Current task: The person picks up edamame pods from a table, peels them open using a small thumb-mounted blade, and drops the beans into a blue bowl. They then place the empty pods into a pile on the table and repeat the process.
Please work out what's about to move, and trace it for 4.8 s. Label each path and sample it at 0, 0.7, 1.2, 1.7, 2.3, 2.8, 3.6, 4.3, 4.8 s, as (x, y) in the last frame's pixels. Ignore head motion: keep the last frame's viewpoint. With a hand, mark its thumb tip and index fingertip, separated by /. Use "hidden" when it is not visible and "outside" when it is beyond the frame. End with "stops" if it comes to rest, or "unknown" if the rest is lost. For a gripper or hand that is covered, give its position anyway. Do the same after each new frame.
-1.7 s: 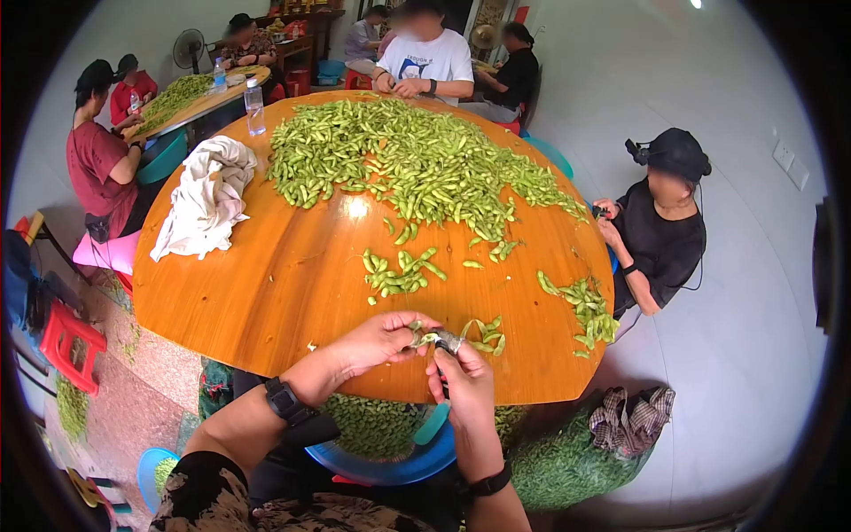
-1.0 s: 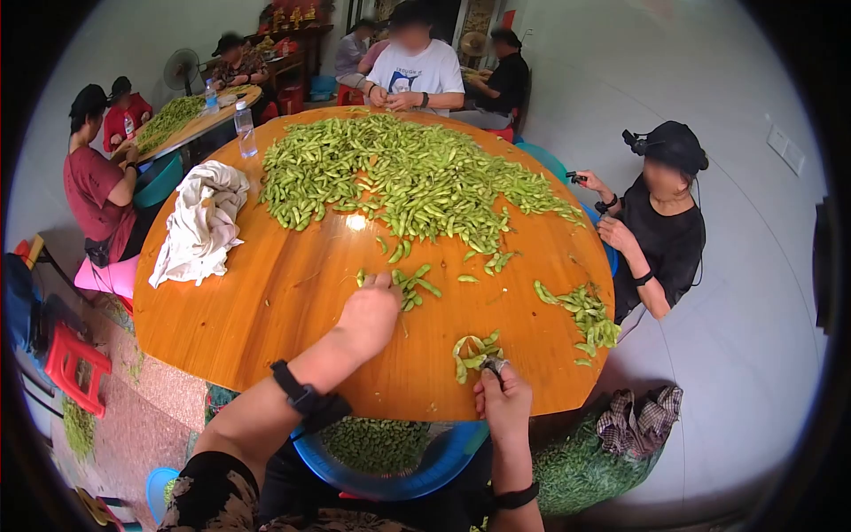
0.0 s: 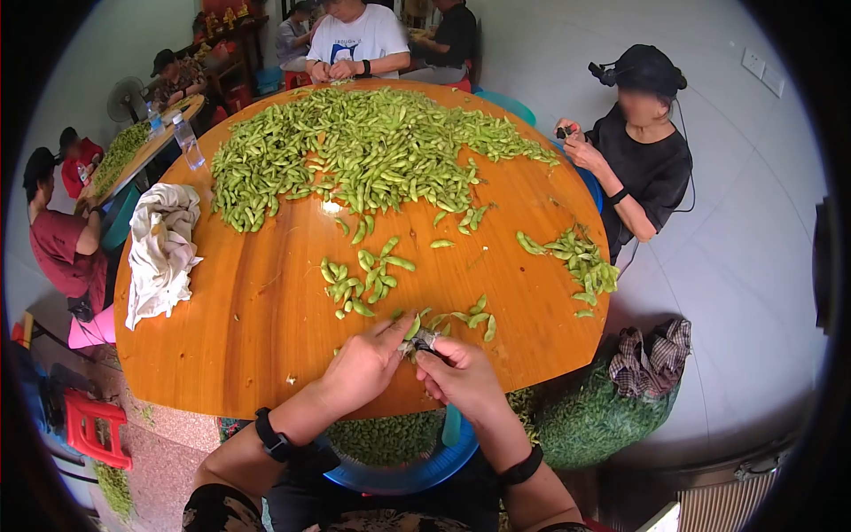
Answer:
small blade tool with teal handle: (441, 378) (446, 378) (444, 383) (440, 402) (510, 370) (435, 385) (428, 391) (420, 390) (464, 359)
green edamame pod: (414, 326) (411, 327) (413, 335) (407, 355) hidden hidden hidden hidden hidden
green edamame pod: hidden hidden hidden hidden hidden hidden (397, 351) (399, 346) (436, 332)
left hand: (400, 352)/(412, 313) (397, 339)/(415, 321) (407, 342)/(418, 336) (401, 365)/(417, 349) (360, 369)/(381, 359) (380, 346)/(385, 329) (390, 364)/(397, 339) (391, 355)/(402, 340) (359, 367)/(372, 351)
right hand: (417, 356)/(414, 363) (424, 344)/(415, 346) (423, 353)/(414, 351) (423, 370)/(416, 372) (505, 341)/(497, 334) (417, 363)/(408, 359) (404, 369)/(401, 369) (404, 374)/(406, 371) (448, 350)/(449, 342)

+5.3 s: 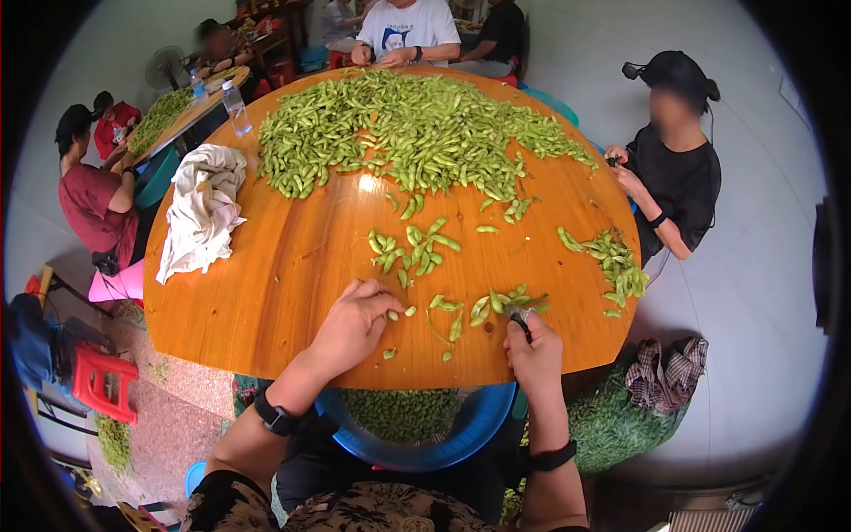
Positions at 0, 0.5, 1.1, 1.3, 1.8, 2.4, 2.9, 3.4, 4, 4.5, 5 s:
small blade tool with teal handle: (524, 348) (525, 350) (506, 346) (507, 346) (511, 341) (534, 360) (491, 356) (472, 355) (474, 347) (459, 354) (476, 365)
green edamame pod: hidden hidden hidden hidden hidden hidden (465, 306) (452, 310) (446, 300) (431, 318) (448, 312)
left hand: (376, 315)/(398, 305) (408, 339)/(424, 322) (413, 411)/(433, 395) (436, 377)/(448, 362) (411, 404)/(425, 382) (441, 247)/(446, 241) (445, 323)/(472, 295) (439, 326)/(461, 300) (439, 300)/(452, 302) (424, 306)/(437, 305) (436, 302)/(444, 297)
right hand: (511, 327)/(509, 321) (512, 327)/(508, 325) (494, 325)/(491, 325) (493, 330)/(491, 330) (497, 330)/(492, 329) (525, 346)/(524, 338) (476, 323)/(471, 334) (461, 324)/(459, 334) (460, 320)/(452, 318) (441, 334)/(437, 326) (468, 332)/(465, 330)

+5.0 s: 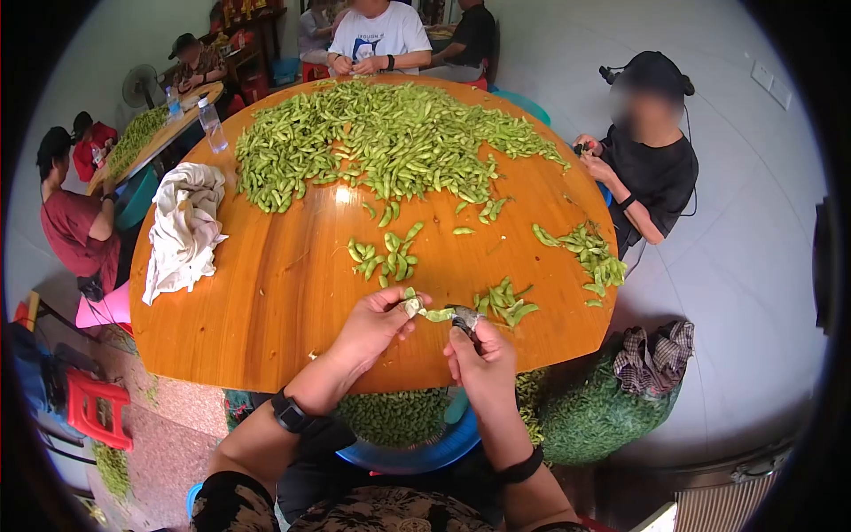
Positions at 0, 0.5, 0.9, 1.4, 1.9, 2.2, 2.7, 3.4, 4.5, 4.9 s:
small blade tool with teal handle: (461, 362) (476, 345) (468, 372) (540, 339) (484, 343) (473, 354) (466, 353) (459, 341) (539, 341) (520, 323)
green edamame pod: (431, 313) (456, 303) (446, 325) hidden hidden hidden hidden hidden hidden hidden
green edamame pod: hidden hidden hidden hidden (453, 291) (450, 308) (444, 303) (428, 303) hidden hidden
green edamame pod: (463, 230) (463, 230) (463, 230) (463, 230) (463, 230) (463, 230) (463, 230) (463, 230) (463, 230) (459, 256)
left hand: (418, 304)/(425, 299) (446, 314)/(447, 306) (432, 349)/(442, 344) (419, 257)/(416, 252) (436, 299)/(456, 283) (435, 322)/(463, 288) (430, 312)/(453, 294) (424, 296)/(433, 299) (453, 286)/(464, 276) (460, 246)/(469, 239)
right hand: (451, 331)/(448, 329) (453, 326)/(463, 341) (446, 342)/(454, 353) (533, 317)/(528, 305) (470, 312)/(466, 316) (455, 327)/(453, 338) (455, 315)/(451, 320) (439, 318)/(432, 311) (534, 317)/(528, 313) (510, 315)/(506, 313)

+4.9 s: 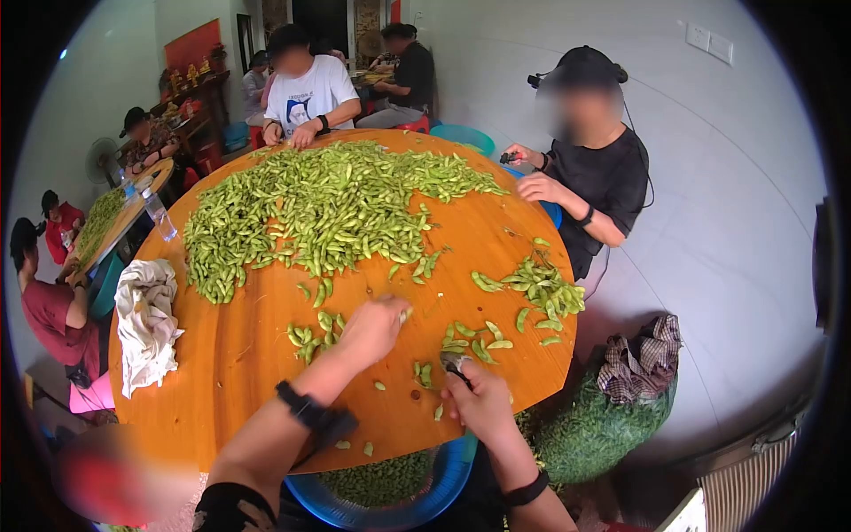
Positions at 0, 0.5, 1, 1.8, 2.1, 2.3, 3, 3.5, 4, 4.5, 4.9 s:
small blade tool with teal handle: (461, 386) (417, 420) (408, 423) (407, 430) (412, 428) (415, 428) (399, 417) (408, 429) (404, 423) (418, 431) (411, 404)
green edamame pod: (392, 326) (387, 373) (386, 385) (385, 384) (387, 384) (388, 381) (376, 366) (384, 378) (385, 374) stops
left hand: (392, 315)/(401, 306) (377, 387)/(394, 364) (375, 391)/(392, 369) (372, 389)/(395, 371) (377, 391)/(399, 372) (377, 391)/(400, 370) (376, 374)/(381, 373) (374, 384)/(383, 371) (383, 382)/(390, 378) (369, 375)/(383, 370) (381, 380)/(396, 354)
right hand: (448, 380)/(446, 378) (395, 393)/(391, 400) (391, 396)/(388, 400) (391, 393)/(388, 397) (396, 392)/(391, 392) (396, 392)/(391, 391) (383, 384)/(378, 377) (392, 391)/(385, 387) (389, 390)/(384, 382) (401, 389)/(394, 382) (393, 391)/(405, 393)

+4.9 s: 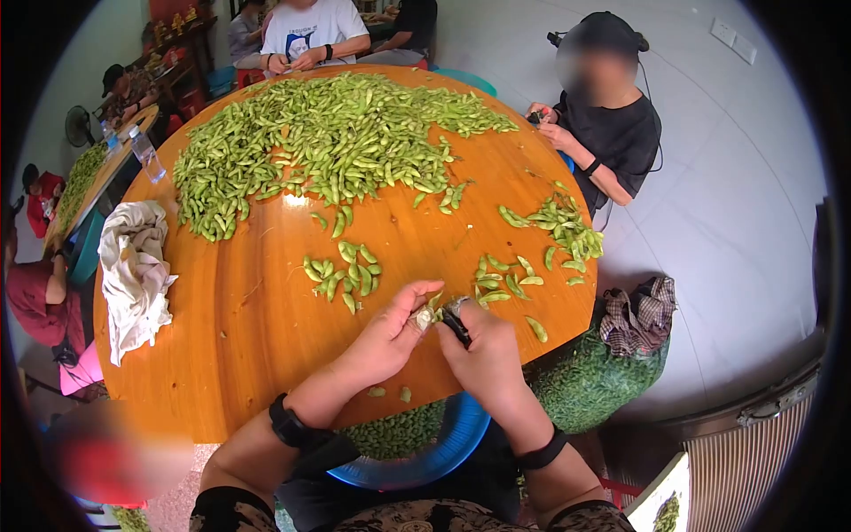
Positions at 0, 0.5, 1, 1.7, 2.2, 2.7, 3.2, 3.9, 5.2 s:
small blade tool with teal handle: (463, 339) (454, 328) (529, 282) (423, 411) (464, 391) (450, 375) (448, 380) (451, 384) (446, 365)
left hand: (427, 314)/(442, 284) (420, 319)/(442, 288) (406, 307)/(419, 308) (395, 406)/(404, 398) (368, 280)/(377, 270) (396, 334)/(417, 302) (401, 336)/(418, 316) (406, 333)/(415, 320) (400, 320)/(407, 309)
right hand: (442, 326)/(455, 328) (440, 319)/(452, 321) (509, 279)/(523, 281) (415, 415)/(425, 405) (452, 399)/(452, 391) (429, 350)/(418, 344) (429, 349)/(420, 352) (432, 344)/(425, 359) (421, 328)/(412, 326)

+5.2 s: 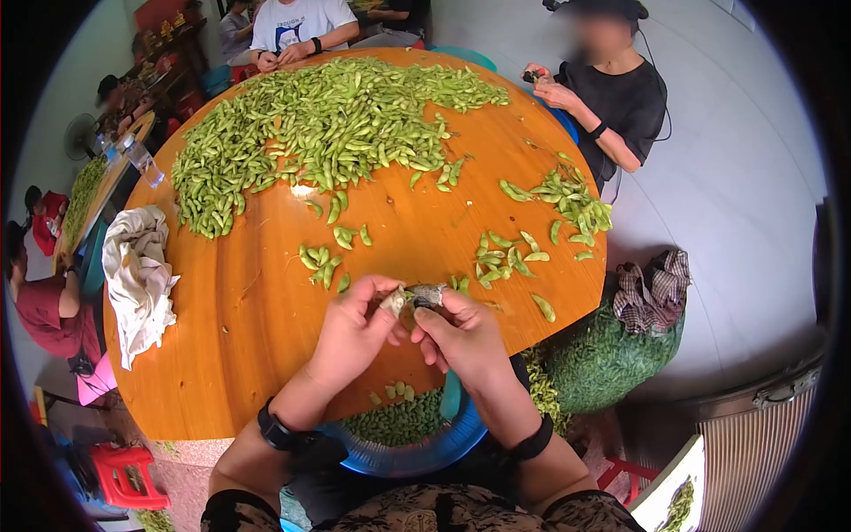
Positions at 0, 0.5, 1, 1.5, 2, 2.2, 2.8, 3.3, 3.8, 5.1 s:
small blade tool with teal handle: (444, 351) (440, 342) (454, 353) (503, 347) (491, 356) (479, 364) (473, 360) (452, 360) (458, 370) (435, 370)
green edamame pod: (403, 295) (404, 303) (417, 342) (466, 311) hidden hidden hidden hidden hidden hidden
green edamame pod: hidden hidden (409, 306) (415, 306) (443, 307) (442, 315) (401, 309) (413, 326) (408, 328) (384, 331)
left hand: (395, 305)/(402, 294) (390, 302)/(398, 296) (407, 351)/(425, 336) (408, 340)/(424, 325) (415, 326)/(439, 305) (420, 333)/(440, 306) (400, 329)/(409, 294) (404, 342)/(415, 303) (408, 338)/(418, 325) (368, 343)/(384, 321)
right hand: (416, 313)/(407, 311) (408, 320)/(411, 322) (426, 355)/(435, 356) (472, 326)/(477, 333) (470, 334)/(463, 329) (453, 339)/(446, 342) (449, 336)/(444, 343) (425, 349)/(423, 352) (431, 343)/(425, 344) (403, 347)/(399, 352)

